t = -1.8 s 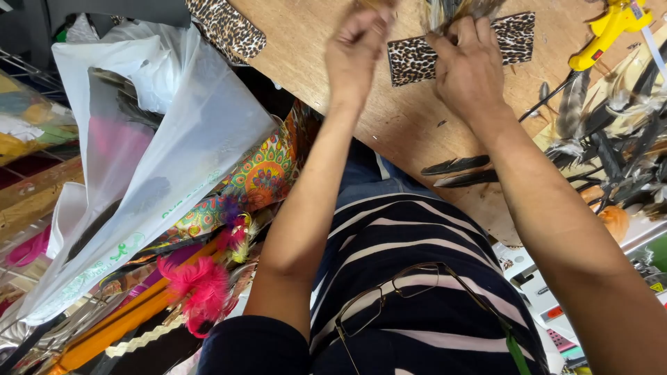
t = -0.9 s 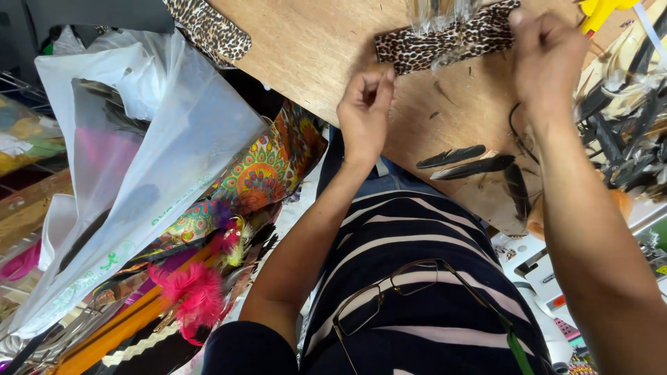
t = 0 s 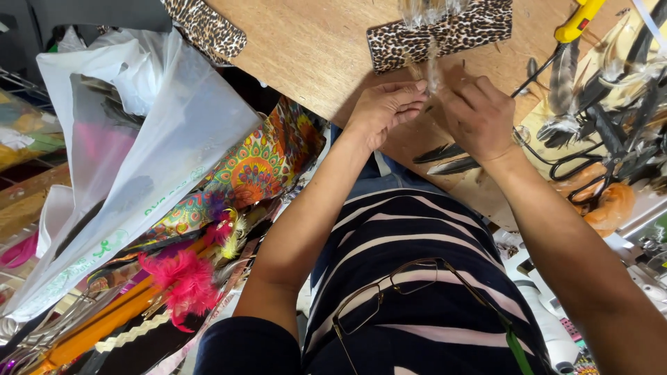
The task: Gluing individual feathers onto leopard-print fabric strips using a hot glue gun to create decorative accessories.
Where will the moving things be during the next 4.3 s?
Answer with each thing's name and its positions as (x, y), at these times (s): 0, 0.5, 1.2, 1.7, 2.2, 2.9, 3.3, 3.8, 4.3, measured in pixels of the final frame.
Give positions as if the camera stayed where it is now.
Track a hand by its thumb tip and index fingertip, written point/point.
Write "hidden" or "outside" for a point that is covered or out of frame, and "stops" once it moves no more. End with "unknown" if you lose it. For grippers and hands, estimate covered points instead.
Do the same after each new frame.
small tan feather tuft: (416, 75) (421, 79) (409, 69) (451, 60) (467, 72) (465, 83) (463, 90) (411, 91) (387, 83)
left hand: (425, 88)/(423, 88) (424, 92)/(418, 90) (412, 87)/(410, 81) (453, 83)/(453, 76) (465, 94)/(466, 86) (464, 104)/(462, 101) (450, 118)/(453, 116) (410, 112)/(412, 105) (388, 97)/(389, 93)
right hand: (448, 90)/(441, 94) (461, 96)/(443, 92) (454, 58)/(456, 60) (475, 72)/(481, 69) (473, 79)/(483, 84) (479, 82)/(483, 82) (510, 59)/(502, 61) (473, 96)/(457, 75) (419, 93)/(415, 83)

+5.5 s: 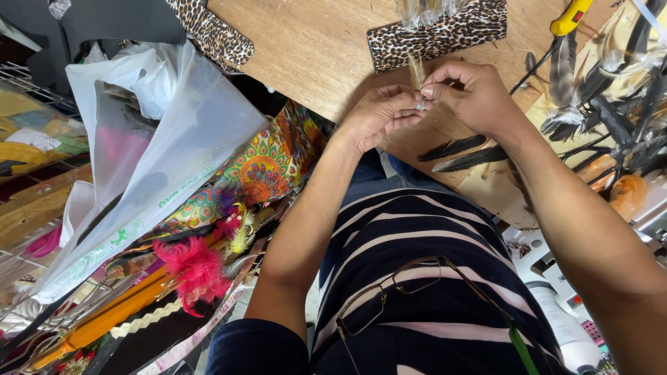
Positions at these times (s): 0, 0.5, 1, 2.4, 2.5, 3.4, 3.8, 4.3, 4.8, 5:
yellow hot glue gun: (573, 15) (573, 15) (573, 15) hidden hidden (485, 56) (472, 35) (465, 39) (586, 3) outside
small tan feather tuft: (418, 78) (414, 80) (407, 85) (374, 64) (369, 63) (391, 9) (399, 10) (411, 8) (422, 7) (422, 10)
left hand: (420, 98)/(419, 97) (415, 106)/(417, 95) (417, 105)/(418, 98) (381, 71)/(377, 72) (377, 68)/(375, 74) (400, 22)/(397, 26) (405, 26)/(404, 25) (412, 26)/(411, 24) stops
right hand: (424, 90)/(423, 90) (425, 96)/(422, 96) (423, 92)/(418, 86) (571, 1)/outside unknown

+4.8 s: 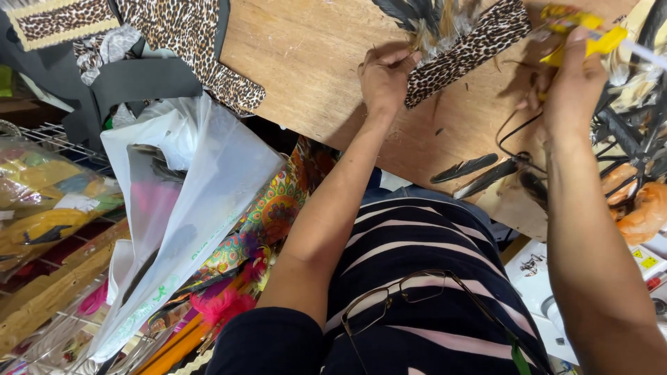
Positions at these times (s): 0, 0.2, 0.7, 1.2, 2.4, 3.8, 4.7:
yellow hot glue gun: (586, 33) (611, 19) (582, 32) stops
leopard-print strip with feathers: (466, 53) (466, 53) (466, 53) (466, 53) (468, 54) (484, 50) (459, 53)
left hand: (419, 58)/(411, 53) (418, 58)/(410, 52) (416, 62)/(409, 57) (420, 63)/(402, 62) (427, 56)/(407, 43) (455, 44)/(460, 38) (466, 100)/(458, 99)
right hand: (582, 32)/(553, 58) (614, 2)/(583, 31) outside/(592, 8) (563, 74)/(590, 59) (444, 82)/(430, 61) (499, 110)/(498, 128) unknown

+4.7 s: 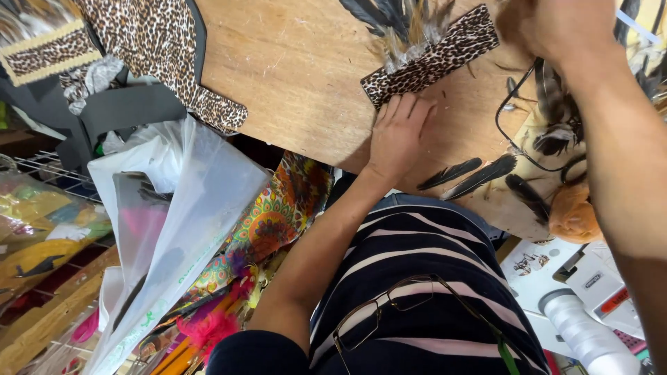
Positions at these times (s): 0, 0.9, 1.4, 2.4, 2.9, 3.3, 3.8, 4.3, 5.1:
yellow hot glue gun: (548, 37) (548, 37) (545, 31) (494, 89) (439, 80) (433, 73) (455, 81) (484, 85) (517, 87)
thin tan feather: hidden (448, 120) (370, 74) (368, 54) (378, 53) (378, 52) (384, 51) (376, 51) (385, 47)
left hand: (440, 111)/(432, 109) (462, 122)/(457, 122) (383, 86)/(388, 89) (374, 69)/(373, 70) (380, 67)/(377, 65) (382, 68)/(379, 65) (389, 66)/(385, 60) (372, 60)/(374, 61) (393, 62)/(384, 62)

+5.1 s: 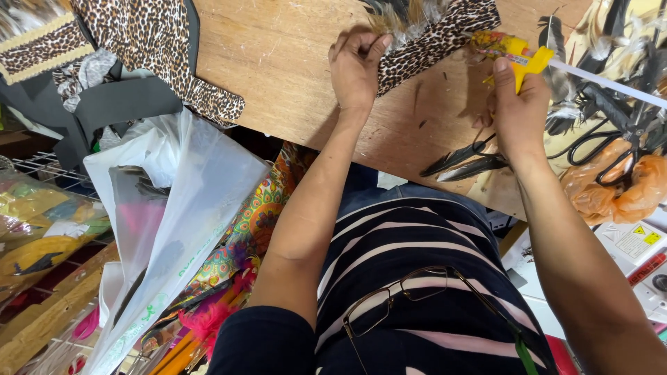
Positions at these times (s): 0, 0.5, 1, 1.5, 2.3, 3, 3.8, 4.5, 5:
yellow hot glue gun: (522, 58) (585, 15) hidden hidden outside stops
left hand: (391, 41)/(382, 42) (387, 38)/(382, 39) (385, 42)/(381, 39) (386, 38)/(382, 37) (389, 43)/(376, 37) (384, 41)/(375, 39) (387, 43)/(374, 41) (375, 38)/(380, 36) (354, 29)/(359, 34)
right hand: (499, 60)/(485, 84) (566, 6)/(564, 24) outside (413, 68)/(391, 47) (458, 116)/(463, 88) (476, 175)/(485, 154) (424, 97)/(433, 122) (402, 81)/(395, 75) (399, 71)/(396, 73)

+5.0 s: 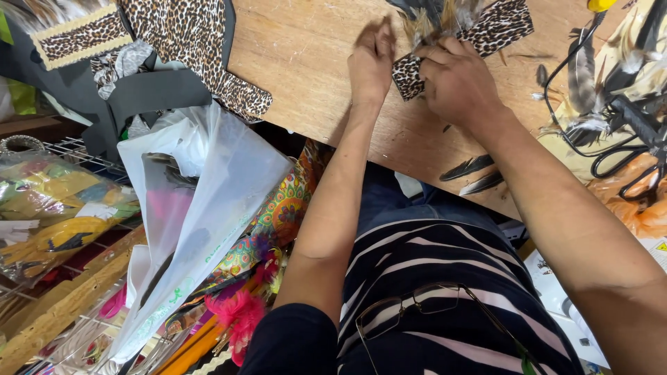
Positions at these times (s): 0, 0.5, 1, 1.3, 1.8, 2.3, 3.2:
left hand: (386, 31)/(390, 37) (419, 41)/(414, 48) (421, 44)/(413, 47) (420, 47)/(414, 51) (420, 45)/(412, 48) (417, 43)/(400, 29) (413, 36)/(408, 43)
right hand: (429, 74)/(425, 76) (447, 69)/(429, 59) (488, 143)/(484, 146) (488, 138)/(494, 158) (495, 145)/(496, 161) (499, 148)/(502, 158) (622, 101)/(613, 99)

